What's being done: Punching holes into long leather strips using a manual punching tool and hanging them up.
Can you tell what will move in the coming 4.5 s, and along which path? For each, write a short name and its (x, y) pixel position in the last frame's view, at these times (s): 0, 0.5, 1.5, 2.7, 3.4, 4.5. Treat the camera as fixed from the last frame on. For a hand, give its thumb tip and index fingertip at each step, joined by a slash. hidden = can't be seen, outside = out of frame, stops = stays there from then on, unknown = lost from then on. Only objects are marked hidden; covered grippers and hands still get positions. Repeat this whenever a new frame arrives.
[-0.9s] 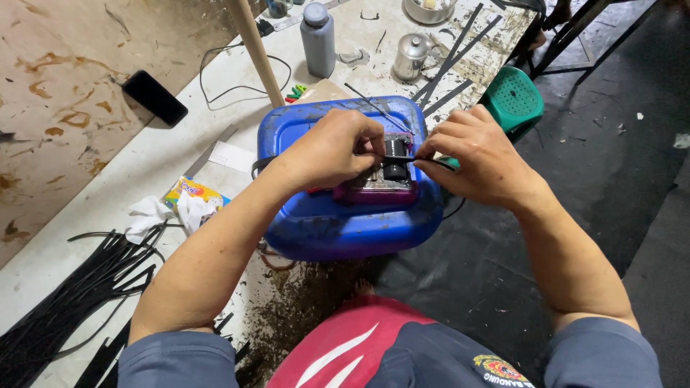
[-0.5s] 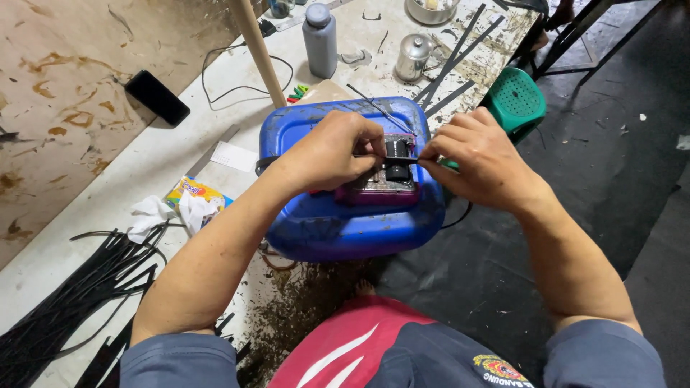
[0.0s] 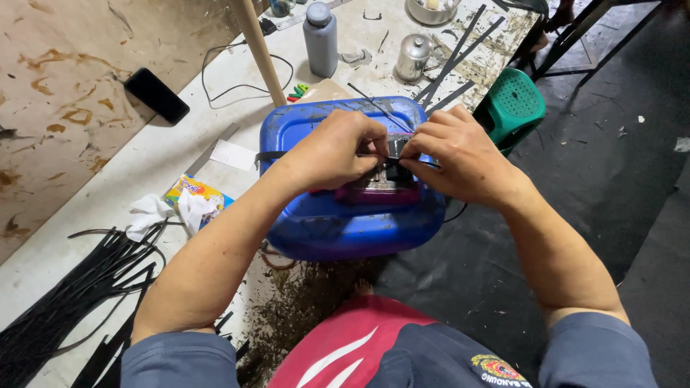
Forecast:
right hand: (401, 160)/(414, 158) (400, 160)/(412, 159) (425, 163)/(436, 162) (423, 162)/(434, 161) (412, 159)/(425, 159) (421, 161)/(433, 160)

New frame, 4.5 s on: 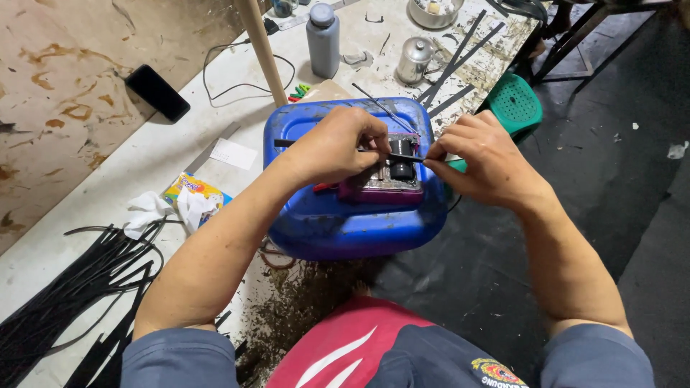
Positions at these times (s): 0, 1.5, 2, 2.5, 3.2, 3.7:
long black leather strip: (406, 157) (396, 155) (395, 154) (397, 156) (418, 160) (431, 162)
left hand: (377, 156)/(390, 157) (379, 156)/(392, 154) (379, 155)/(389, 153) (379, 155)/(392, 155) (375, 153)/(406, 160) (376, 162)/(416, 159)
right hand: (424, 162)/(436, 161) (404, 157)/(416, 156) (401, 158)/(415, 155) (404, 158)/(417, 156) (427, 158)/(442, 160) (442, 163)/(457, 161)

